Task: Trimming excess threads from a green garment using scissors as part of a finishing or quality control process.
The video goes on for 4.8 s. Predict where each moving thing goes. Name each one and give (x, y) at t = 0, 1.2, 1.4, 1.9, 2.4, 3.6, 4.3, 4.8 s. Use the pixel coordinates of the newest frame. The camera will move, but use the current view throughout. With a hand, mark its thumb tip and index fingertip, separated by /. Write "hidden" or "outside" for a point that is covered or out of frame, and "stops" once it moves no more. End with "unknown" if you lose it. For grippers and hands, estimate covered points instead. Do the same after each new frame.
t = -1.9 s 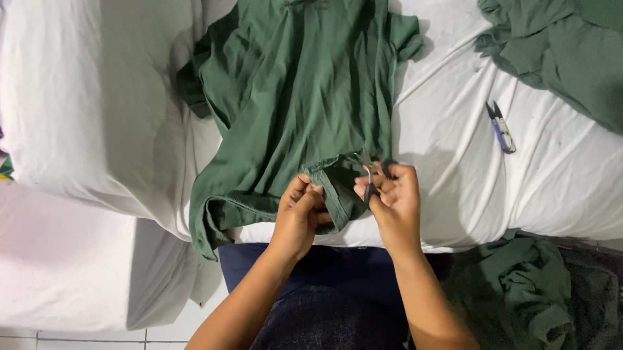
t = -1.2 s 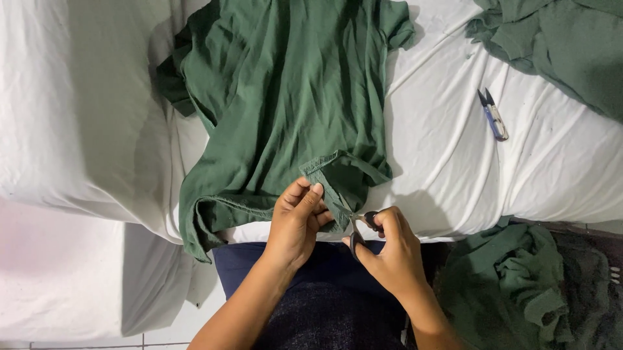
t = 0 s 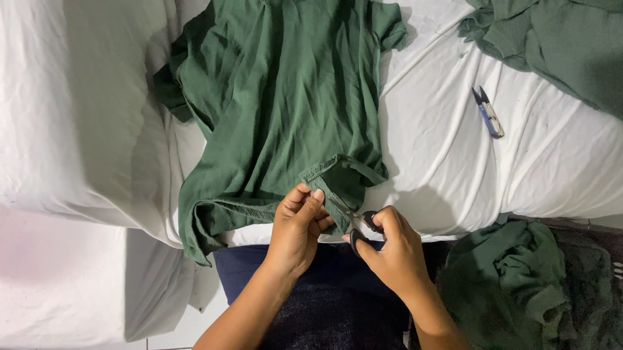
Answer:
left hand: (319, 193)/(310, 194) (326, 201)/(320, 204) (326, 202)/(322, 202) (326, 203)/(318, 203) (324, 199)/(318, 210) (326, 202)/(323, 209) (326, 200)/(322, 214) (324, 196)/(322, 200)
right hand: (348, 239)/(378, 232) (347, 242)/(379, 233) (348, 241)/(377, 233) (354, 238)/(378, 234) (347, 243)/(377, 235) (350, 240)/(378, 236) (355, 241)/(368, 246) (341, 250)/(371, 244)

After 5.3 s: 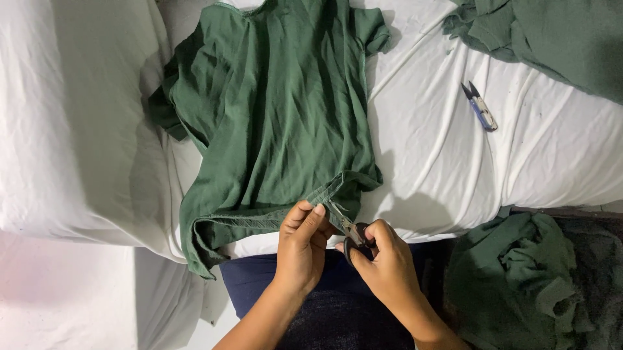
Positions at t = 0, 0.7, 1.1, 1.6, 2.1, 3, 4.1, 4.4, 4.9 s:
black-handled scissors: (352, 232) (347, 240) (341, 238) (343, 238) (372, 213) (386, 148) (374, 178) (354, 226) (349, 227)
left hand: (320, 209)/(315, 211) (325, 212)/(317, 215) (326, 211)/(325, 210) (325, 211)/(320, 216) (316, 202)/(311, 205) (349, 194)/(341, 161) (328, 190)/(335, 187) (327, 193)/(326, 191) (330, 196)/(330, 196)
right hand: (341, 247)/(370, 246) (336, 251)/(361, 256) (332, 253)/(350, 256) (335, 251)/(345, 258) (353, 223)/(377, 217) (363, 150)/(380, 152) (355, 186)/(370, 194) (342, 240)/(366, 240) (337, 242)/(363, 238)

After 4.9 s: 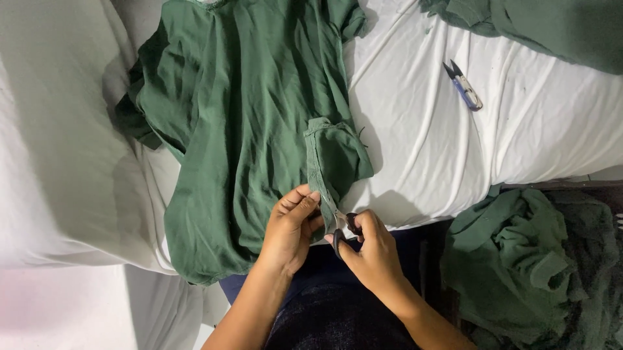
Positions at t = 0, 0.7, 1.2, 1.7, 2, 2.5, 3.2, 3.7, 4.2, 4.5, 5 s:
green short-sleeved shirt: (253, 112) (254, 113) (253, 114) (253, 114) (254, 114) (254, 116) (249, 123) (241, 122) (246, 120) stops
black-handled scissors: (340, 223) (341, 221) (341, 227) (340, 224) (350, 220) (353, 182) (356, 148) (409, 145) (395, 142) (421, 134) (468, 116)
left hand: (317, 194)/(317, 194) (318, 198)/(318, 197) (317, 197)/(316, 200) (320, 199)/(323, 204) (319, 199)/(319, 202) (321, 193)/(327, 190) (338, 208)/(302, 172) (280, 215)/(283, 220) (285, 230)/(281, 226) (286, 238)/(270, 229) (242, 232)/(237, 251)
right hand: (330, 240)/(356, 233) (330, 237)/(358, 237) (328, 243)/(356, 240) (328, 239)/(356, 236) (338, 234)/(357, 238) (331, 194)/(350, 189) (334, 155)/(356, 159) (373, 162)/(395, 158) (362, 158)/(385, 158) (394, 134)/(413, 137) (435, 126)/(458, 136)

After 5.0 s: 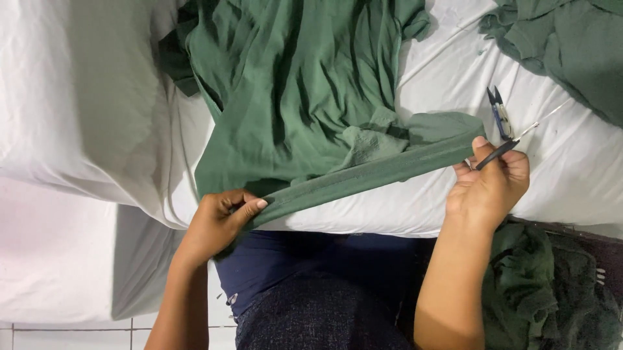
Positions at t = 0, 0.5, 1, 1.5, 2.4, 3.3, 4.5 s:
black-handled scissors: (514, 143) (419, 170) (395, 166) (412, 154) (374, 175) (319, 211) (360, 170)
left hand: (263, 202)/(254, 220) (290, 194)/(287, 199) (272, 220)/(264, 207) (265, 199)/(270, 202) (274, 189)/(274, 166) (291, 187)/(292, 187) (322, 216)/(307, 177)
right hand: (477, 145)/(498, 159) (394, 160)/(407, 153) (365, 176)/(385, 173) (382, 170)/(402, 170) (356, 175)/(384, 180) (311, 229)/(339, 220) (336, 181)/(359, 179)

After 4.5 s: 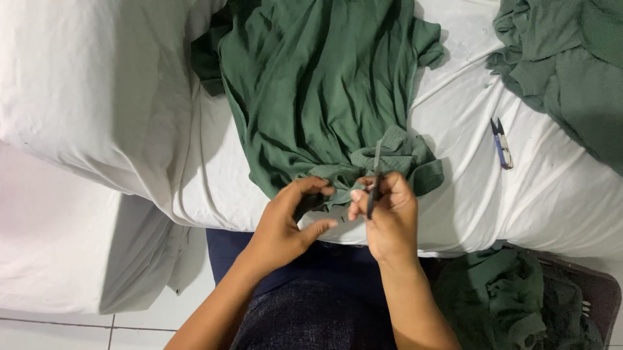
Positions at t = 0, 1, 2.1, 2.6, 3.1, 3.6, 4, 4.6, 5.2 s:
green short-sleeved shirt: (321, 95) (320, 96) (323, 117) (323, 115) (324, 135) (319, 143) (318, 145) (324, 156) (315, 159)
black-handled scissors: (375, 182) (398, 179) (423, 194) (416, 187) (438, 222) (418, 226) (401, 179) (427, 201) (395, 208)
left hand: (336, 222)/(325, 183) (302, 191)/(311, 196) (203, 257)/(213, 268) (258, 199)/(235, 178) (207, 220)/(206, 223) (200, 233)/(208, 228) (243, 172)/(213, 156) (240, 184)/(219, 163) (234, 200)/(218, 174)
right hand: (351, 190)/(373, 190) (373, 190)/(393, 193) (409, 199)/(429, 202) (406, 192)/(426, 194) (428, 228)/(437, 230) (409, 230)/(430, 230) (395, 188)/(409, 191) (411, 203)/(430, 210) (379, 212)/(396, 215)

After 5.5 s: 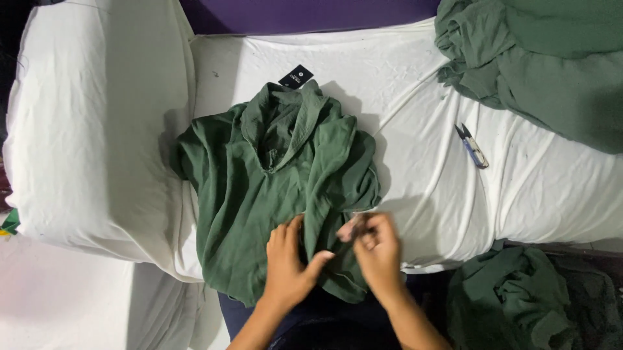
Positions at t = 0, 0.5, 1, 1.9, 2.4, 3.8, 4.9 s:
green short-sleeved shirt: (284, 192) (282, 194) (278, 195) (271, 192) (269, 193) (276, 193) (280, 193)
black-handled scissors: (357, 227) (390, 190) (383, 203) (333, 208) (376, 218) (397, 243) (429, 228)
left hand: (331, 252)/(302, 215) (267, 232)/(270, 224) (243, 220)/(239, 225) (316, 242)/(305, 220) (286, 240)/(288, 244) (292, 256)/(290, 250) (328, 258)/(326, 254)
right hand: (357, 238)/(360, 230) (378, 196)/(395, 203) (359, 207)/(386, 206) (337, 218)/(347, 199) (362, 218)/(384, 215) (372, 248)/(397, 235) (408, 236)/(432, 219)

